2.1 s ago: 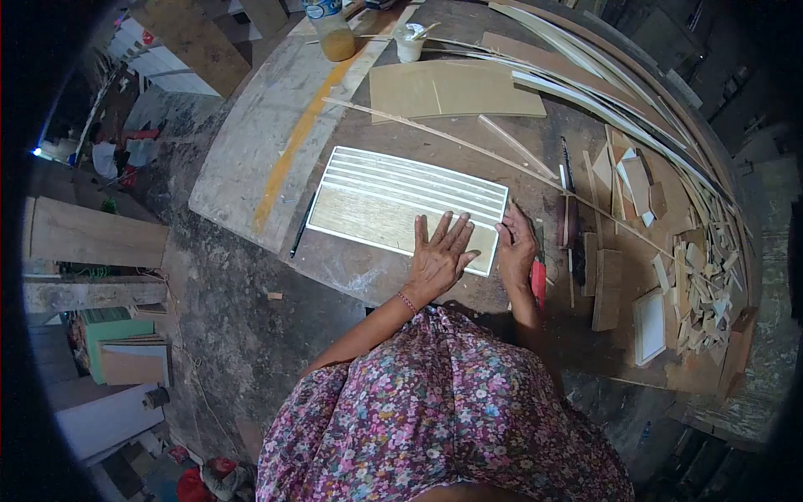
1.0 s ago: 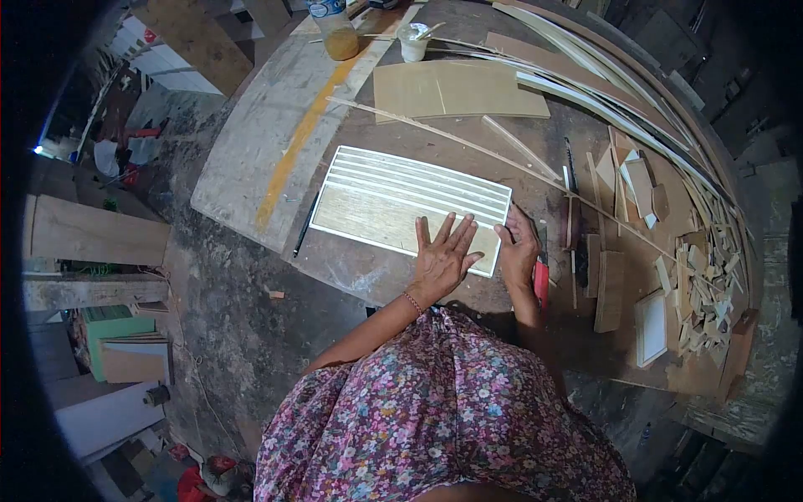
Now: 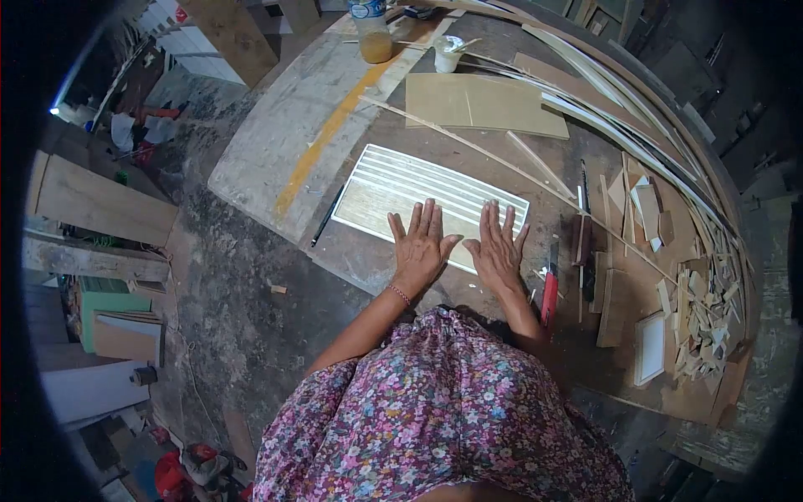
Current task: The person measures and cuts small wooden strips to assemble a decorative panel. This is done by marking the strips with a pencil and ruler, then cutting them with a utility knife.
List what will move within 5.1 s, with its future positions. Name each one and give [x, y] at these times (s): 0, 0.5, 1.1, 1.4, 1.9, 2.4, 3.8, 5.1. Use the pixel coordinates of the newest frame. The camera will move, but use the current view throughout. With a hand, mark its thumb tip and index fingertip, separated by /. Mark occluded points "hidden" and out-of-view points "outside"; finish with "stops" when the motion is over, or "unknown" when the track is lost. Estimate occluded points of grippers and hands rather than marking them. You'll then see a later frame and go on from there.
left hand: [455, 238]/[435, 207] [413, 206]/[389, 184] [396, 198]/[369, 183] [390, 196]/[361, 183] [382, 196]/[361, 182] [396, 199]/[355, 181] [467, 184]/[452, 154] [420, 162]/[399, 140]
right hand: [465, 240]/[488, 207] [441, 235]/[468, 196] [423, 237]/[443, 196] [423, 237]/[443, 196] [424, 236]/[441, 195] [423, 236]/[444, 196] [481, 202]/[510, 177] [467, 186]/[497, 163]

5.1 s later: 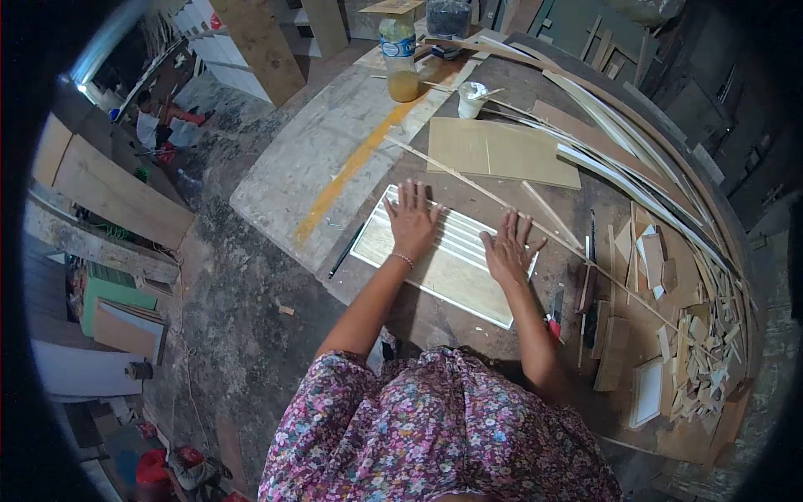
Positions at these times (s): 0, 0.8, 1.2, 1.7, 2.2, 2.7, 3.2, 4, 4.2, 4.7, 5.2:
right hand: [481, 234]/[511, 213] [438, 226]/[469, 198] [428, 231]/[460, 198] [435, 222]/[463, 198] unknown

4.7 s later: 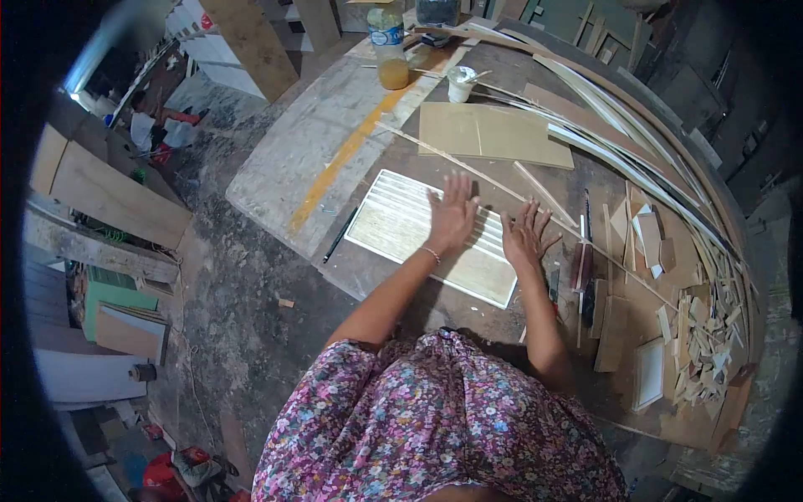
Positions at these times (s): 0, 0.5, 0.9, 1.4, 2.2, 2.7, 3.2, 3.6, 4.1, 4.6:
left hand: [475, 200]/[462, 175] [431, 190]/[411, 166] [411, 173]/[391, 152] [409, 174]/[391, 153] [395, 167]/[379, 147] [398, 173]/[385, 151] [437, 187]/[426, 163] [414, 189]/[400, 167] [402, 182]/[383, 161] [402, 180]/[395, 172]

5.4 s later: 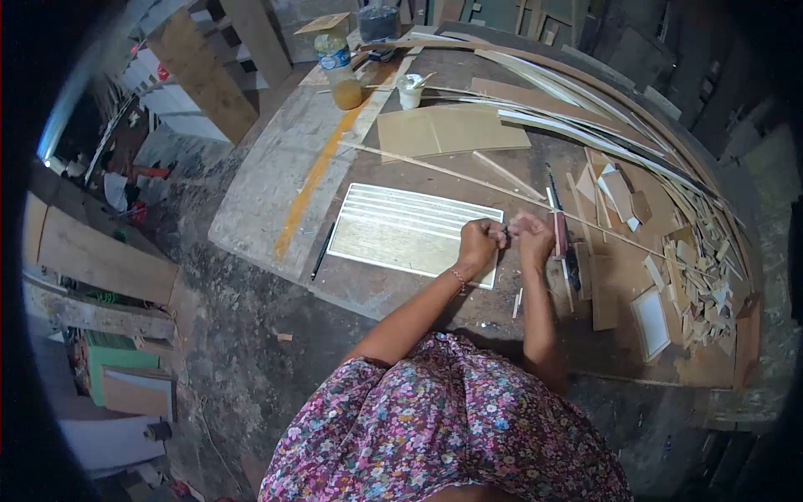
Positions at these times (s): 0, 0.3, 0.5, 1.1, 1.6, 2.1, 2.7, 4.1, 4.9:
left hand: [498, 237]/[503, 233] [482, 223]/[486, 217] [474, 220]/[477, 215] [433, 207]/[440, 204] [419, 200]/[429, 195] [410, 186]/[420, 182] [412, 165]/[425, 167] [434, 153]/[446, 161] [470, 260]/[480, 253]
right hand: [520, 215]/[518, 211] [513, 226]/[513, 225] [491, 225]/[489, 217] [452, 210]/[450, 208] [463, 196]/[463, 197] [453, 181]/[452, 192] [449, 168]/[447, 171] [512, 176]/[510, 185] [545, 214]/[546, 221]

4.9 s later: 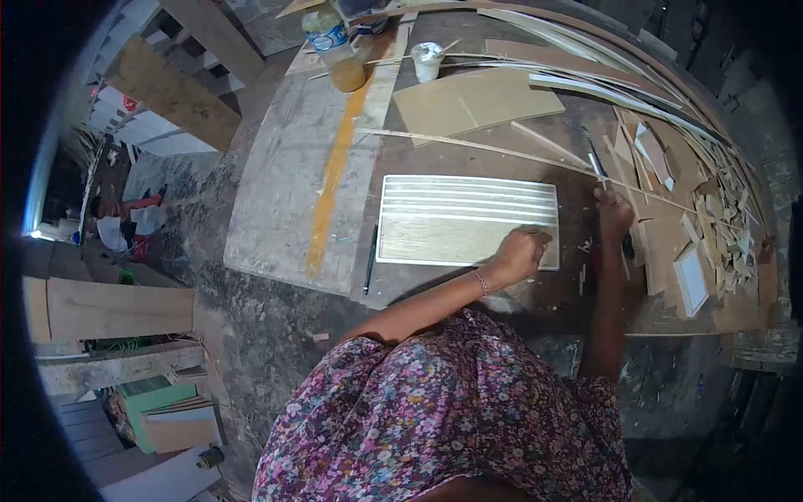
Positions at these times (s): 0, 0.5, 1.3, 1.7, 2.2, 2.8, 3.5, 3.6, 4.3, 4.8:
long thin white wooden strip: hidden hidden hidden hidden hidden [627, 91] [630, 86] [631, 85] [636, 76] [655, 88]
left hand: [541, 247]/[548, 238] [530, 205]/[517, 177] [562, 207]/[557, 179] [583, 172]/[582, 148] [579, 106]/[578, 85] [587, 96]/[580, 77] [577, 99]/[572, 81] [576, 99]/[570, 81] [572, 108]/[565, 84] [585, 113]/[578, 91]
right hand: [600, 187]/[599, 193] [532, 201]/[549, 173] [598, 197]/[604, 198] [633, 168]/[633, 153] [634, 106]/[632, 103] [617, 92]/[614, 86] [625, 89]/[621, 86] [627, 87]/[624, 85] [672, 99]/[671, 94] [694, 115]/[691, 113]

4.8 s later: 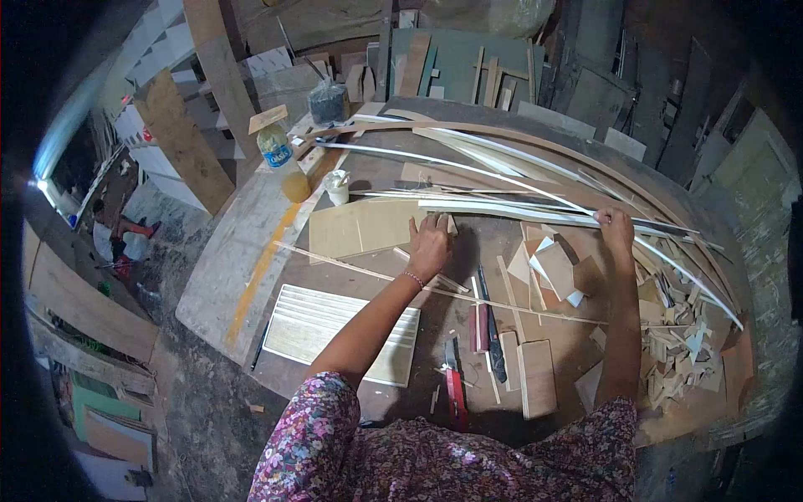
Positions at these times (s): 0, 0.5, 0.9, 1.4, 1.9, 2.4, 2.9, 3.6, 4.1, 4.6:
long thin white wooden strip: [552, 196] [567, 200] [562, 232] [550, 241] [411, 281] [406, 324] [420, 349] [430, 322] [439, 252] [448, 265]
left hand: [450, 239]/[444, 216] [456, 236]/[447, 228] [491, 182]/[496, 195] [479, 186]/[482, 196] [444, 279]/[452, 292] [352, 318]/[366, 319] [378, 337]/[387, 337] [359, 339]/[364, 331] [346, 325]/[338, 313] [339, 321]/[328, 311]
right hand: [601, 215]/[599, 214] [632, 248]/[634, 250] [636, 287]/[635, 288] [629, 296]/[630, 299] [478, 314]/[472, 283] [488, 344]/[475, 327] [453, 363]/[447, 335] [462, 330]/[448, 321] [493, 258]/[461, 247] [483, 266]/[453, 260]

